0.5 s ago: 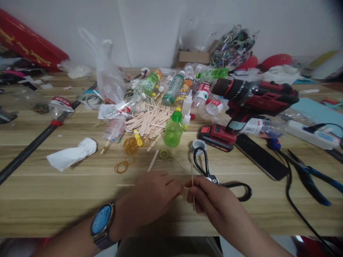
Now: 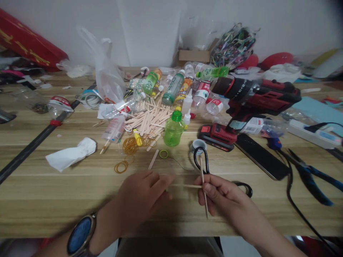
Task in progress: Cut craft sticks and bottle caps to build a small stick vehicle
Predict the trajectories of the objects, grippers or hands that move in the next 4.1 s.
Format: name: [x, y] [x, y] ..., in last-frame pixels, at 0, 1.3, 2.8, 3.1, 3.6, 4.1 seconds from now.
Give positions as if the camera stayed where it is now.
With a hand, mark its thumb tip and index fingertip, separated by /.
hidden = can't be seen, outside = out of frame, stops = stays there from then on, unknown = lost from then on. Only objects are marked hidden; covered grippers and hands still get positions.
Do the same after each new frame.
wooden skewer with green cap and craft-stick crosspiece: [181, 186] [178, 189] [185, 187] [183, 193] [187, 218] [164, 170]
left hand: [169, 189]/[173, 180] [167, 187]/[162, 198] [172, 192]/[182, 186] [166, 204]/[179, 191] [178, 224]/[188, 233] [166, 175]/[169, 189]
right hand: [199, 182]/[192, 187] [193, 189]/[193, 204] [194, 190]/[182, 174] [194, 201]/[187, 176] [199, 219]/[186, 205] [194, 192]/[190, 164]

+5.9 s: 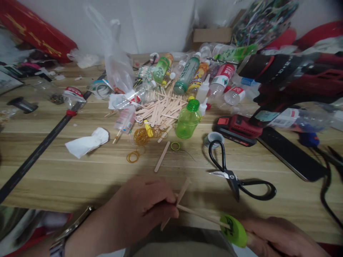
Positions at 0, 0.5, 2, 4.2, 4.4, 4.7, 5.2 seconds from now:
wooden skewer with green cap and craft-stick crosspiece: [226, 226] [228, 206] [227, 201] [207, 218] [208, 196] [201, 184] [197, 181]
left hand: [177, 204]/[169, 218] [180, 191]/[171, 207] [192, 205]/[180, 207] [201, 220]/[187, 238] [200, 194]/[184, 212] [188, 179]/[193, 184] [190, 180]/[190, 190]

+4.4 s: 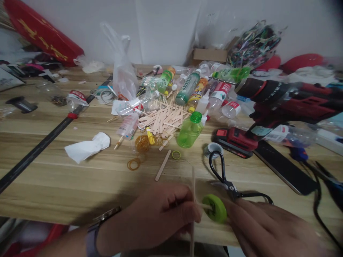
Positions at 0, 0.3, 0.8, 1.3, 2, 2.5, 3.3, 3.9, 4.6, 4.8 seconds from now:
wooden skewer with green cap and craft-stick crosspiece: [212, 208] [203, 195] [200, 191] [208, 209] [206, 186] [146, 170] [157, 157] [159, 160] stops
flat wooden craft stick: [163, 165] [163, 165] [163, 165] [163, 165] [163, 165] [163, 165] [171, 193] [181, 193] [190, 194] [195, 192]
black-handled scissors: [230, 188] [230, 188] [230, 188] [230, 188] [230, 188] [230, 188] [230, 188] [230, 185] [219, 197] [224, 198]
left hand: [206, 205]/[189, 223] [194, 189]/[197, 194] [197, 190]/[194, 201] [207, 209]/[193, 222] [199, 198]/[203, 191] [145, 172]/[148, 170] [147, 170]/[150, 167] [167, 193]/[170, 199] [173, 194]/[177, 200] [180, 195]/[185, 201]

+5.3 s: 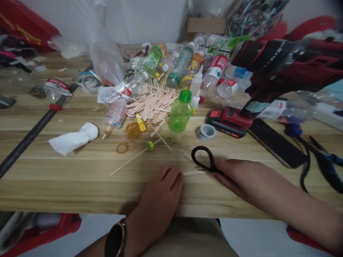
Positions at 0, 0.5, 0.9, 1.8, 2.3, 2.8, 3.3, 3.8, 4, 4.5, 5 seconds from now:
flat wooden craft stick: [193, 173] [185, 173] [184, 173] [192, 173] [189, 174] [187, 174] [186, 174] [184, 175] [178, 175] [184, 176] [177, 178]
black-handled scissors: [214, 171] [204, 171] [196, 171] [202, 163] [195, 170] [192, 170] [192, 171] [190, 171] [186, 172] [186, 170] [187, 167]
left hand: [178, 181]/[182, 178] [176, 195]/[181, 185] [176, 195]/[180, 185] [182, 197]/[186, 188] [183, 196]/[186, 189] [184, 197]/[186, 189] [183, 198]/[187, 189] [179, 198]/[181, 192] [167, 197]/[166, 194] [164, 204]/[163, 202] [155, 193]/[154, 196]

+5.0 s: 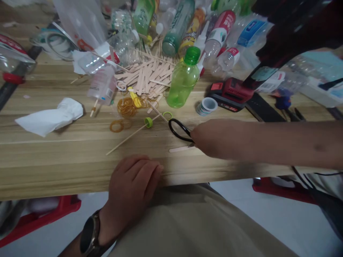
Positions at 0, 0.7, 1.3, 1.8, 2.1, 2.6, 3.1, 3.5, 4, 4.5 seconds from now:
flat wooden craft stick: [185, 148] [185, 146] [185, 146] [184, 145] [185, 147] [182, 146] [186, 154] [190, 143] [210, 139] [202, 138]
black-handled scissors: [191, 140] [194, 146] [185, 149] [183, 147] [192, 140] [183, 141] [199, 148] [217, 141] [220, 147] [224, 147]
left hand: [160, 166]/[159, 169] [176, 172]/[181, 164] [175, 183]/[175, 182] [181, 185]/[182, 182] [183, 187]/[184, 182] [186, 186]/[186, 182] [180, 179]/[180, 178] [191, 140]/[196, 158] [206, 141]/[195, 165] [198, 140]/[189, 163]
right hand: [211, 147]/[208, 152] [205, 136]/[201, 142] [204, 144]/[197, 152] [205, 144]/[198, 152] [202, 143]/[200, 150] [207, 147]/[197, 150] [203, 151]/[200, 154] [214, 144]/[206, 151] [209, 153]/[206, 168] [209, 152]/[204, 158]

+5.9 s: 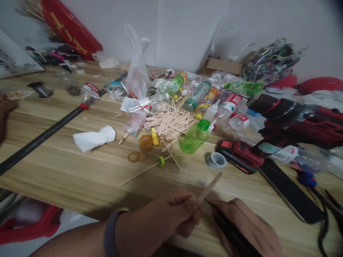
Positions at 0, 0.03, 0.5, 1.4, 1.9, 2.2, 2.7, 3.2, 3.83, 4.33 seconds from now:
flat wooden craft stick: [204, 194] [203, 194] [205, 199] [206, 199] [210, 208] [222, 215] [230, 222] [209, 203] [208, 198] [213, 205]
black-handled scissors: [225, 223] [225, 222] [222, 213] [220, 213] [235, 237] [249, 245] [230, 209] [232, 217] [222, 210] [239, 234]
left hand: [202, 197]/[192, 221] [201, 196]/[191, 221] [205, 201]/[188, 228] [207, 202]/[189, 227] [209, 213]/[196, 245] [211, 225]/[200, 253] [209, 224]/[197, 254] [205, 210]/[194, 238] [207, 206]/[191, 227] [212, 209]/[198, 245]
right hand: [217, 215]/[207, 211] [216, 215]/[207, 212] [208, 217]/[205, 225] [206, 210]/[201, 232] [217, 215]/[208, 209] [217, 218]/[209, 214] [217, 229]/[211, 246] [216, 216]/[212, 225] [209, 212]/[210, 228] [226, 216]/[213, 216]

